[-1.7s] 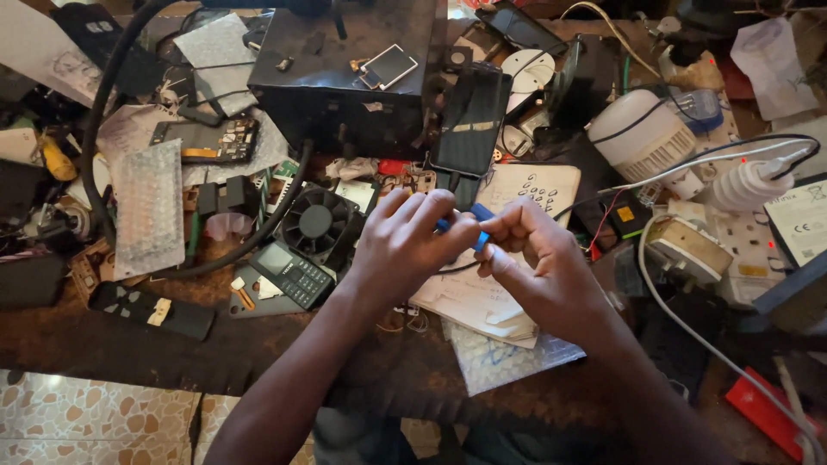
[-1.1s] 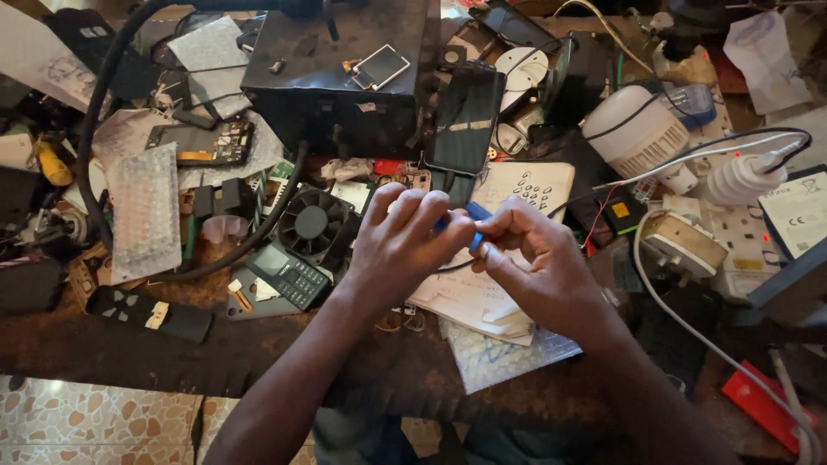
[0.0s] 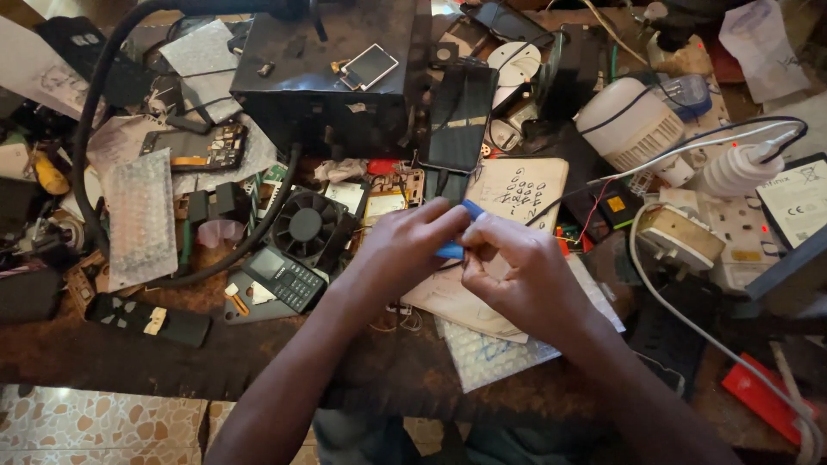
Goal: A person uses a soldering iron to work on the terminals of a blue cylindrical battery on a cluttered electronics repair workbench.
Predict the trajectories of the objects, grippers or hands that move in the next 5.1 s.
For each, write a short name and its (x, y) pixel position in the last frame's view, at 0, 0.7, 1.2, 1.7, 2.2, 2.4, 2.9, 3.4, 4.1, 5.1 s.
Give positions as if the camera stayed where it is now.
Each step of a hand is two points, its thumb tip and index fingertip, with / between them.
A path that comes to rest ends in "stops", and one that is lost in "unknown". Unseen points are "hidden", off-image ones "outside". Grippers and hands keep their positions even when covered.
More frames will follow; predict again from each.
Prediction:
blue cylindrical battery: (448, 251) (442, 249) (445, 249) (445, 246) (447, 246) (448, 245) (446, 245) (441, 235) (450, 242) (456, 239)
left hand: (457, 243)/(471, 226) (452, 253)/(462, 228) (451, 246)/(455, 232) (451, 244)/(454, 230) (455, 247)/(457, 233) (460, 249)/(461, 232) (464, 241)/(459, 232) (459, 232)/(447, 233) (453, 240)/(450, 232) (462, 223)/(452, 217)
right hand: (471, 256)/(463, 254) (465, 258)/(460, 251) (468, 261)/(462, 256) (461, 257)/(459, 254) (467, 253)/(461, 247) (469, 253)/(461, 246) (470, 253)/(458, 245) (466, 257)/(457, 235) (460, 257)/(461, 237) (474, 246)/(469, 240)

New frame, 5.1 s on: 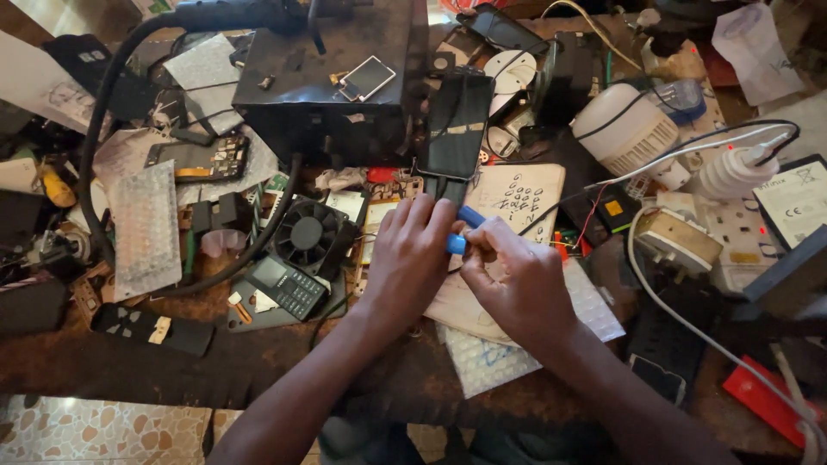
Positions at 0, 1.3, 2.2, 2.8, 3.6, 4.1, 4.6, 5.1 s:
left hand: (460, 227)/(449, 221) (451, 235)/(445, 228) (452, 243)/(448, 227) (454, 236)/(448, 225) (448, 237)/(449, 219) stops

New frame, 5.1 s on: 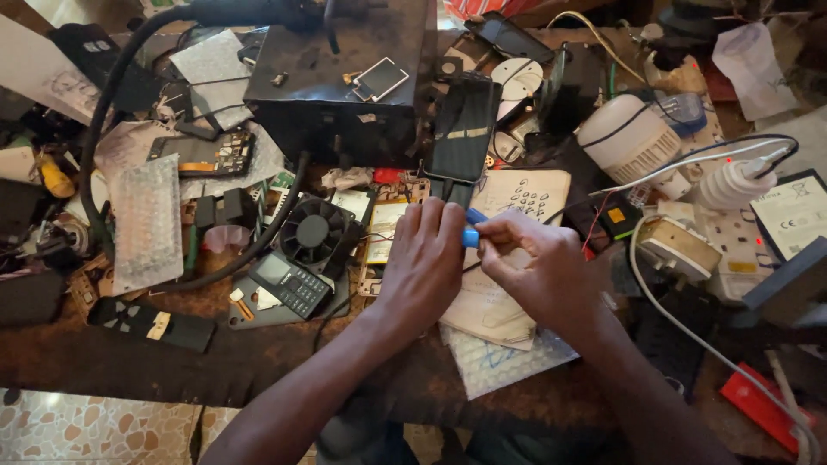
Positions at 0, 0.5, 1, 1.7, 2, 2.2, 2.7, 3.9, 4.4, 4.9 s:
blue cylindrical battery: (469, 238) (468, 242) (468, 242) (465, 240) (465, 240) (464, 239) (459, 232) (464, 253) (462, 250) (469, 255)
left hand: (457, 245)/(458, 225) (459, 248)/(461, 230) (461, 252)/(463, 231) (467, 249)/(464, 233) (468, 248)/(464, 235) (467, 247)/(463, 234) (469, 247)/(464, 232) (474, 273)/(483, 238) (466, 273)/(487, 228) (473, 276)/(490, 232)
right hand: (480, 246)/(476, 236) (484, 243)/(479, 243) (484, 247)/(479, 238) (478, 248)/(471, 238) (477, 245)/(476, 239) (474, 242)/(473, 235) (483, 237)/(471, 224) (482, 270)/(481, 254) (475, 268)/(478, 246) (488, 270)/(477, 256)

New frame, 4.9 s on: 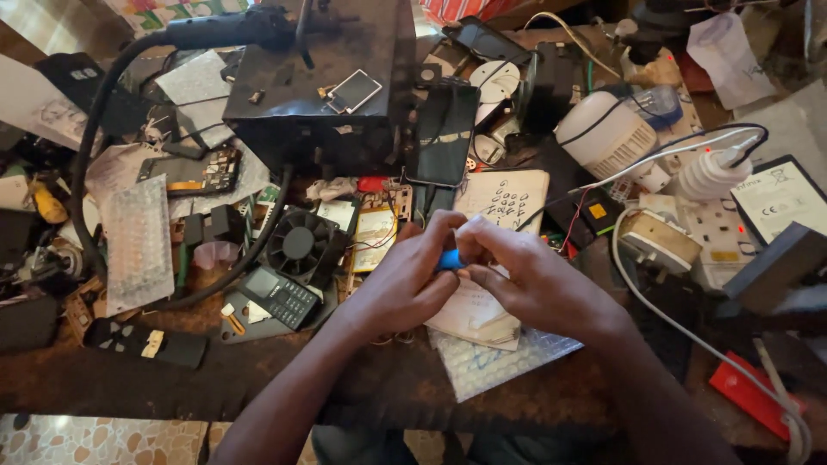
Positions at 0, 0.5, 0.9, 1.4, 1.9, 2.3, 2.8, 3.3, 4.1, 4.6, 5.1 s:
blue cylindrical battery: (448, 260) (423, 233) (437, 234) (439, 232) (447, 234) (438, 233) stops
left hand: (453, 280)/(467, 235) (400, 203)/(436, 215) (416, 204)/(442, 210) (422, 208)/(446, 214) (425, 208)/(447, 232) (422, 202)/(435, 238) (434, 211)/(432, 240) (436, 213)/(432, 242) (432, 203)/(433, 249) (433, 207)/(428, 251) (437, 212)/(430, 248)
right hand: (468, 273)/(456, 259) (449, 269)/(450, 254) (445, 267)/(447, 269) (446, 257)/(447, 267) (453, 248)/(452, 266) (464, 248)/(460, 254) (466, 250)/(469, 256) (467, 249)/(474, 252) (460, 250)/(470, 266) (459, 248)/(470, 258) (470, 245)/(474, 249)

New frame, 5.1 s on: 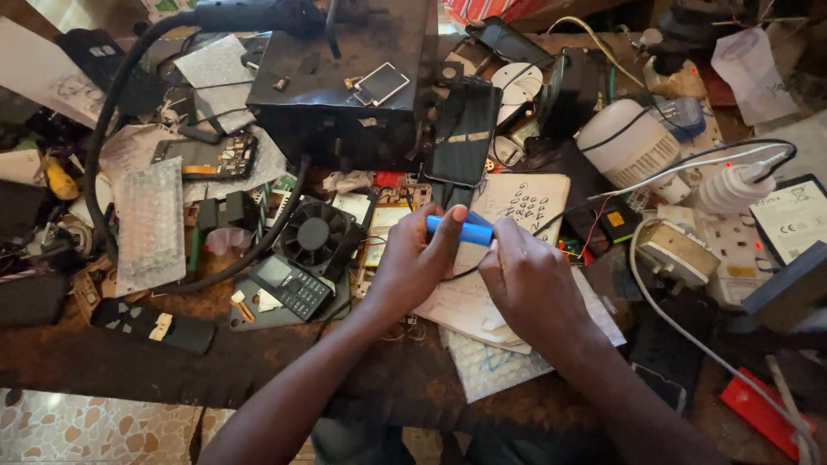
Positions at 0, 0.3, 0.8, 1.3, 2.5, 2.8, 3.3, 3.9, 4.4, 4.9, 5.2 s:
left hand: (464, 211)/(453, 246) (457, 205)/(454, 246) (464, 210)/(455, 246) (459, 207)/(456, 244) (460, 210)/(453, 246) (462, 212)/(448, 242) (458, 211)/(449, 243) (448, 205)/(450, 243) (451, 198)/(447, 246) (456, 204)/(461, 240) (458, 209)/(453, 243)
right hand: (493, 246)/(496, 249) (492, 245)/(492, 253) (489, 249)/(501, 258) (493, 243)/(499, 253) (493, 250)/(493, 257) (488, 257)/(493, 261) (487, 251)/(492, 257) (494, 251)/(489, 257) (497, 247)/(494, 266) stops

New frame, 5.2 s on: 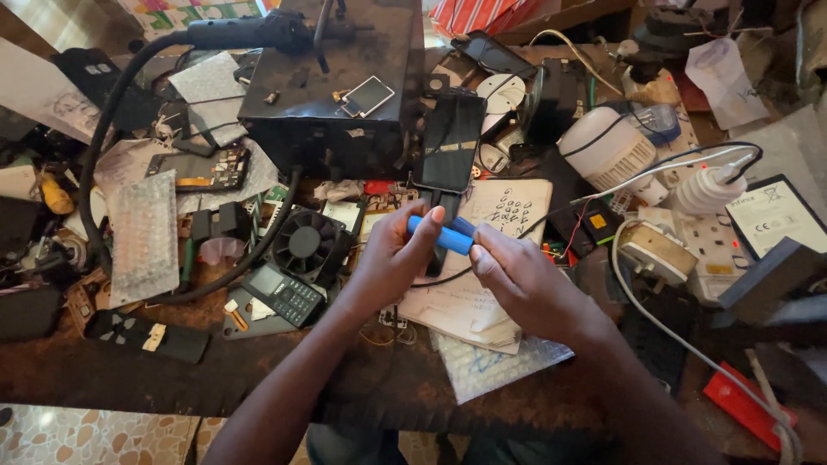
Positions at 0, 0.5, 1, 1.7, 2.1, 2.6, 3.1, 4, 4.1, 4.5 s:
right hand: (477, 250)/(476, 270) (479, 251)/(479, 284) (478, 249)/(478, 276) (480, 253)/(476, 279) (480, 246)/(483, 281) (480, 252)/(482, 289) (476, 256)/(479, 285) (477, 255)/(475, 270) (476, 256)/(474, 270) (480, 254)/(479, 278)

